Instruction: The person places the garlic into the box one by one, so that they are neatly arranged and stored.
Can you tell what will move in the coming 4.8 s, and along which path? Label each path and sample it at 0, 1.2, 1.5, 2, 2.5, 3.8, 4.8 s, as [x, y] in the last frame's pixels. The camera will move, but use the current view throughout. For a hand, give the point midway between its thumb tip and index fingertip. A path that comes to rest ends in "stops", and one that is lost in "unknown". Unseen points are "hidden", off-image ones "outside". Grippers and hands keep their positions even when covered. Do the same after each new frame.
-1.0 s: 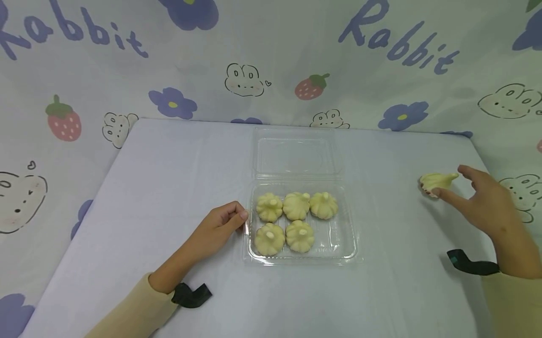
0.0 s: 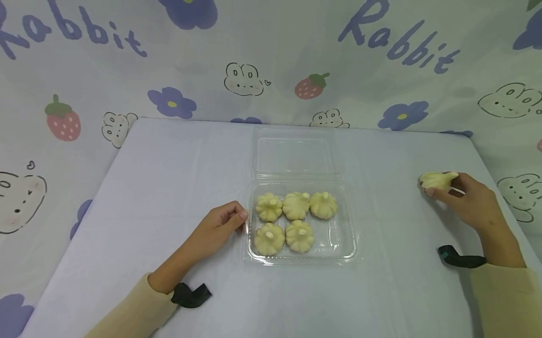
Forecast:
garlic bulb: [436, 182] [436, 182] [438, 179] [432, 176] [407, 186] [333, 231] [328, 237]
right hand: [439, 183] [439, 185] [439, 183] [432, 179] [406, 191] [333, 235] [329, 239]

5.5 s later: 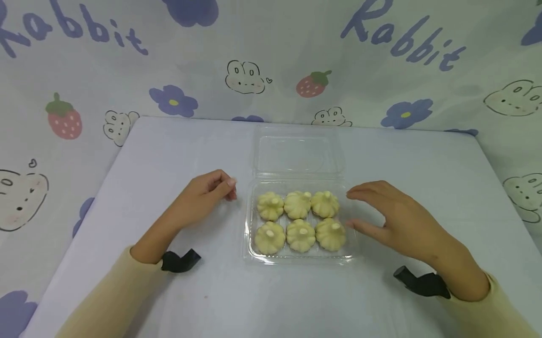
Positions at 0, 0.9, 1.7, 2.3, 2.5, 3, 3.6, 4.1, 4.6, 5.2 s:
clear plastic clamshell box: [301, 208] [301, 208] [301, 208] [302, 205] [303, 204] [304, 207] [304, 212] [304, 219] stops
left hand: [228, 188] [242, 141] [247, 141] [247, 124] [246, 124] [235, 144] [234, 193] [234, 220] [239, 233] [238, 241]
right hand: [345, 213] [342, 146] [336, 148] [346, 135] [351, 136] [362, 154] [369, 189] [369, 209] [362, 224] [361, 236]

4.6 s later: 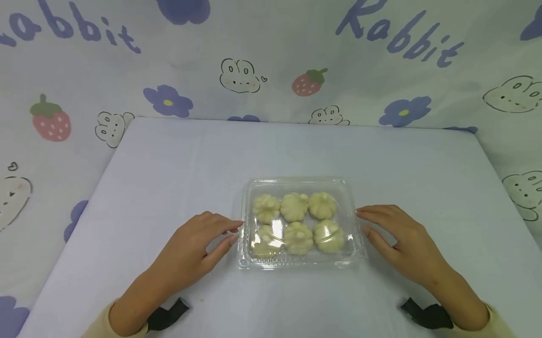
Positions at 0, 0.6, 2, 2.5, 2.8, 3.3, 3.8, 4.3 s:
clear plastic clamshell box: [299, 223] [299, 222] [299, 222] [300, 223] [299, 221] [300, 219] [300, 218] [302, 204]
left hand: [233, 234] [233, 242] [236, 244] [236, 243] [237, 241] [237, 238] [236, 233] [238, 222]
right hand: [358, 224] [357, 237] [356, 242] [356, 245] [356, 243] [359, 239] [361, 235] [359, 225]

